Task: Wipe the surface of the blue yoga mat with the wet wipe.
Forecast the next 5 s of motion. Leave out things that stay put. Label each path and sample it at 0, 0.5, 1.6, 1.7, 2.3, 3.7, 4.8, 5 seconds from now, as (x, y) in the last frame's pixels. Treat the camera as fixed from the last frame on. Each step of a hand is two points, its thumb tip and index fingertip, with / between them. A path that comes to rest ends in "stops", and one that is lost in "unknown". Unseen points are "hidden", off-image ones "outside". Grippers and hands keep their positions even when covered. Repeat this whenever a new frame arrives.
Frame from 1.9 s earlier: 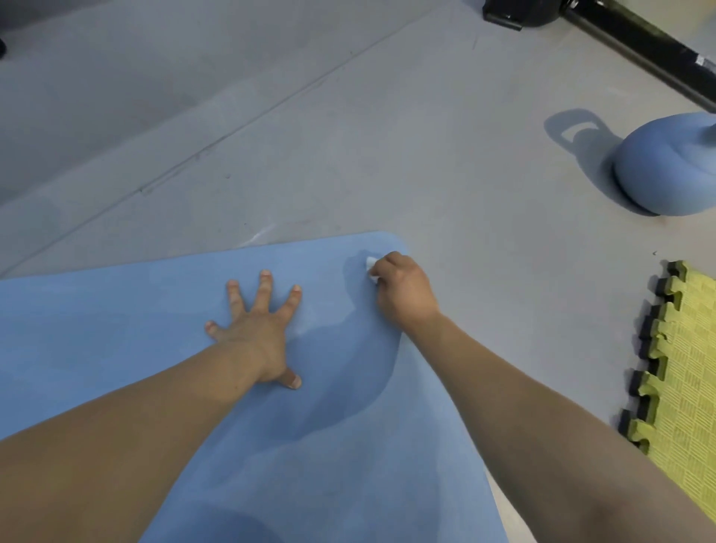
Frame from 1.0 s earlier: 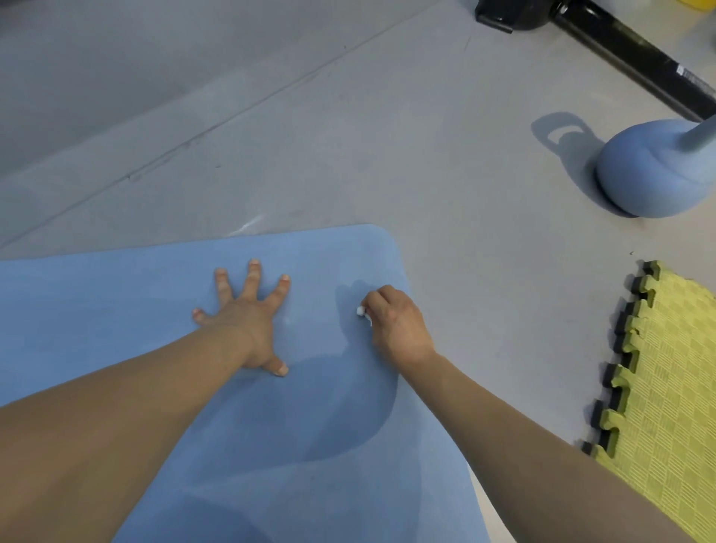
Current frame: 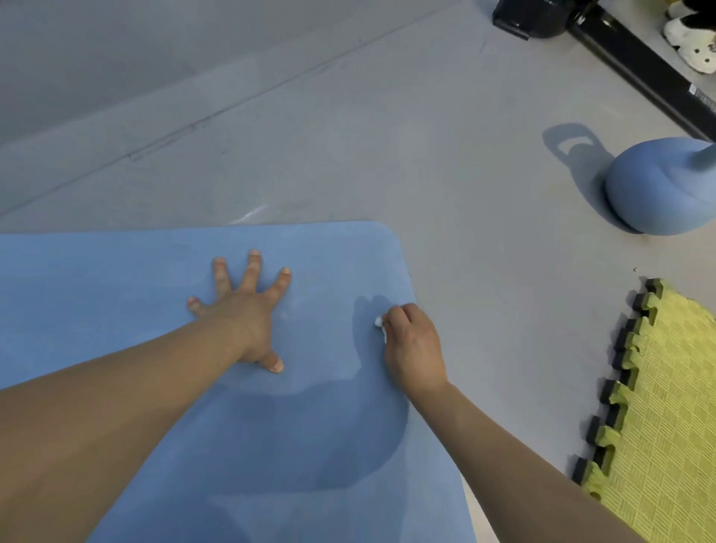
white wet wipe: (380, 324) (388, 275) (384, 299) (378, 264) (368, 336) (315, 386) outside outside
left hand: (284, 372)/(288, 270) (285, 372)/(289, 269) (285, 374)/(290, 269) (286, 374)/(290, 269) (284, 373)/(289, 270) (285, 372)/(290, 268) (159, 542)/(200, 401) outside/(194, 409)
right hand: (395, 325)/(390, 328) (400, 280)/(396, 281) (398, 307)/(394, 306) (395, 270)/(389, 265) (381, 343)/(378, 343) (328, 410)/(315, 400) outside outside

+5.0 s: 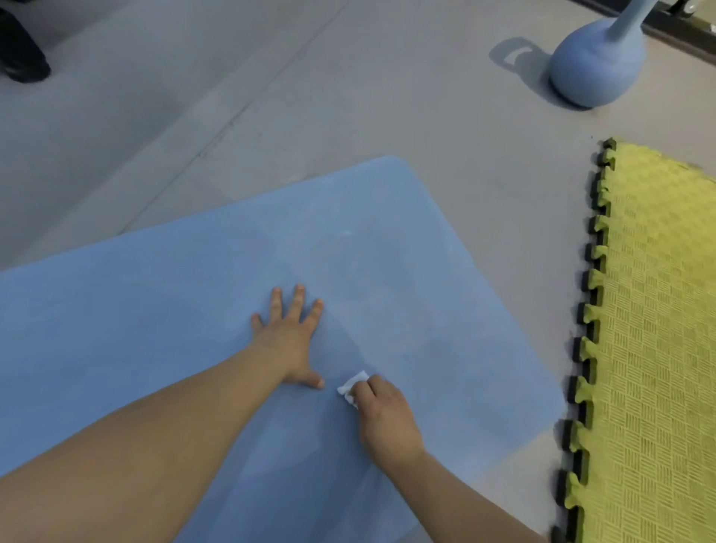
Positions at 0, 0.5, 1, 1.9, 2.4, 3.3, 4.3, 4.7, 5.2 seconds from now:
white wet wipe: (351, 386) (347, 343) (347, 320) (345, 258) (341, 240) (335, 255) stops
left hand: (323, 385)/(316, 297) (324, 388)/(317, 298) (324, 388)/(318, 297) (322, 387)/(318, 297) (325, 353)/(323, 297) (309, 307)/(276, 238) (312, 307)/(280, 236) (313, 309)/(276, 237) (311, 311)/(271, 239)
right hand: (368, 410)/(357, 403) (355, 339)/(361, 341) (360, 330)/(357, 322) (352, 251)/(357, 249) (348, 234)/(352, 232) (348, 257)/(341, 255) stops

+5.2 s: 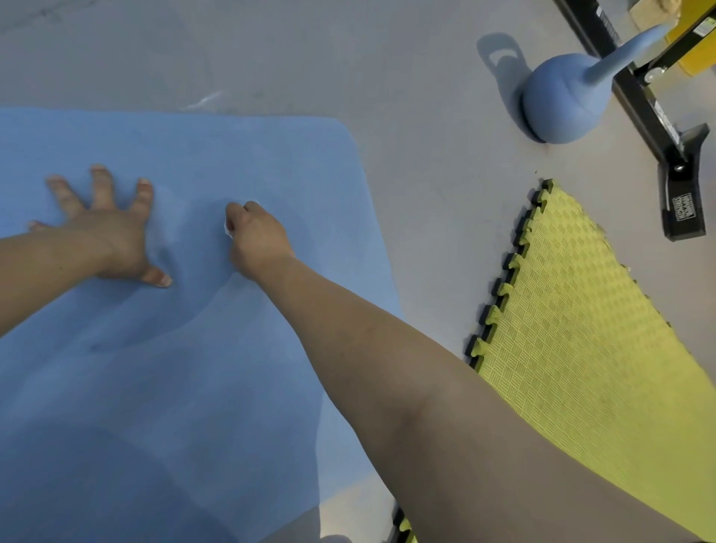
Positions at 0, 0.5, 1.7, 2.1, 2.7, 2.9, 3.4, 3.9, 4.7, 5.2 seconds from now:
white wet wipe: (227, 228) (228, 229) (228, 228) (198, 230) (177, 197) (168, 186) (145, 157) (172, 135) (214, 214) (135, 268)
left hand: (177, 293)/(143, 181) (175, 295)/(151, 183) (177, 293)/(149, 179) (176, 291)/(149, 181) (177, 288)/(151, 179) (177, 287)/(149, 179) (175, 286)/(149, 179) (176, 285)/(148, 177) (174, 284)/(148, 190) (100, 312)/(102, 260)
right hand: (249, 235)/(236, 225) (244, 230)/(235, 221) (252, 237)/(238, 228) (219, 240)/(214, 236) (193, 208)/(190, 200) (227, 196)/(221, 187) (154, 170)/(151, 153) (186, 163)/(186, 147) (226, 234)/(229, 223) (142, 302)/(141, 281)

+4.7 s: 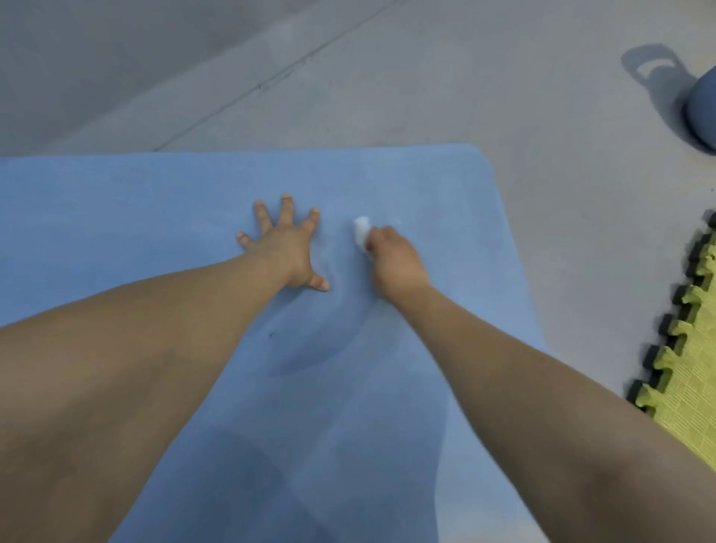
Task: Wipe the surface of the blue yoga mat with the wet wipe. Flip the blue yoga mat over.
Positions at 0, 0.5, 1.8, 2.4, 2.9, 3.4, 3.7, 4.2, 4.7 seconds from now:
white wet wipe: (362, 232) (303, 274) (260, 294) (286, 263) (24, 173) outside outside outside outside
left hand: (328, 290)/(315, 211) (276, 308)/(279, 266) (240, 314)/(257, 272) (214, 303)/(224, 267) (43, 172)/(56, 143) outside outside outside outside
right hand: (371, 249)/(373, 240) (305, 303)/(305, 285) (268, 323)/(267, 308) (307, 284)/(301, 265) (21, 151)/(12, 157) outside outside outside outside

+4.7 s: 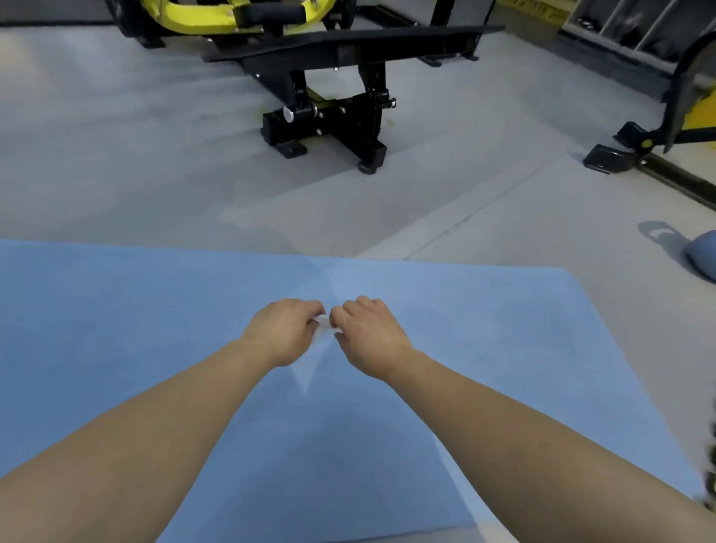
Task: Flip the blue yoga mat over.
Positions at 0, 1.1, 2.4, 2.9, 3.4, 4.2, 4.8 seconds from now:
white wet wipe: (322, 321) hidden hidden hidden hidden hidden (142, 113)
blue and gray yoga mat: (296, 375) (296, 375) (276, 364) (273, 317) (290, 274) (301, 283) (294, 305)
left hand: (309, 318)/(319, 319) (198, 445)/(219, 430) (210, 528)/(228, 500) (207, 427)/(213, 417) (156, 299)/(208, 259) outside/(130, 76) (225, 164)/(230, 156)
right hand: (342, 331)/(340, 323) (264, 445)/(267, 406) (278, 529)/(271, 490) (287, 432)/(276, 411) (331, 314)/(285, 242) (252, 60)/(245, 3) (300, 191)/(308, 139)

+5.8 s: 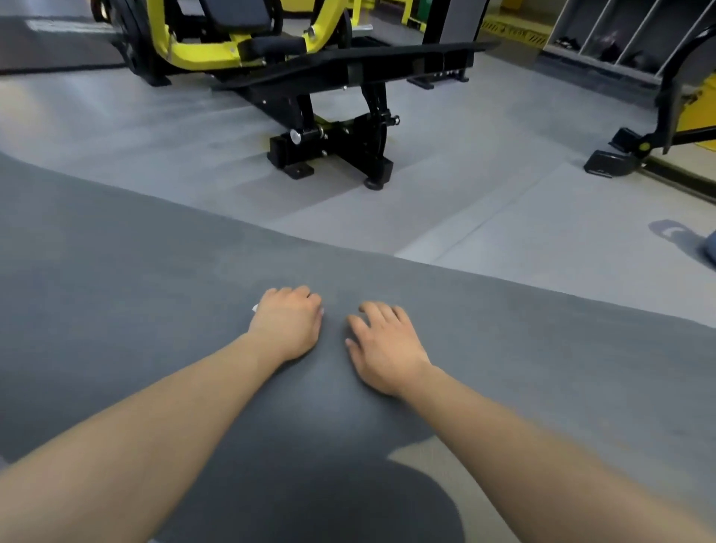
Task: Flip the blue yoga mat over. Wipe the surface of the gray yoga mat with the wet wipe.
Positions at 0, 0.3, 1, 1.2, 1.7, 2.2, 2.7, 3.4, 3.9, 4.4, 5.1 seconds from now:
white wet wipe: (255, 308) (250, 359) (257, 378) hidden hidden hidden hidden hidden hidden hidden (284, 265)
blue and gray yoga mat: (341, 381) (343, 338) (334, 268) (334, 268) (334, 268) (334, 268) (334, 268) (334, 265) (338, 297) stops
left hand: (319, 315)/(306, 316) (320, 384)/(314, 358) (315, 377)/(309, 367) (307, 358)/(311, 353) (319, 309)/(334, 300) (290, 298)/(288, 294) (297, 339)/(303, 320) (290, 328)/(301, 322) (283, 415)/(305, 398) (328, 363)/(332, 355) (273, 262)/(272, 257)
right hand: (349, 339)/(356, 324) (342, 404)/(347, 370) (357, 384)/(361, 357) (365, 370)/(366, 341) (372, 322)/(375, 303) (330, 317)/(336, 305) (346, 346)/(345, 334) (358, 341)/(341, 319) (389, 398)/(362, 375) (367, 373)/(369, 373) (289, 266)/(292, 260)

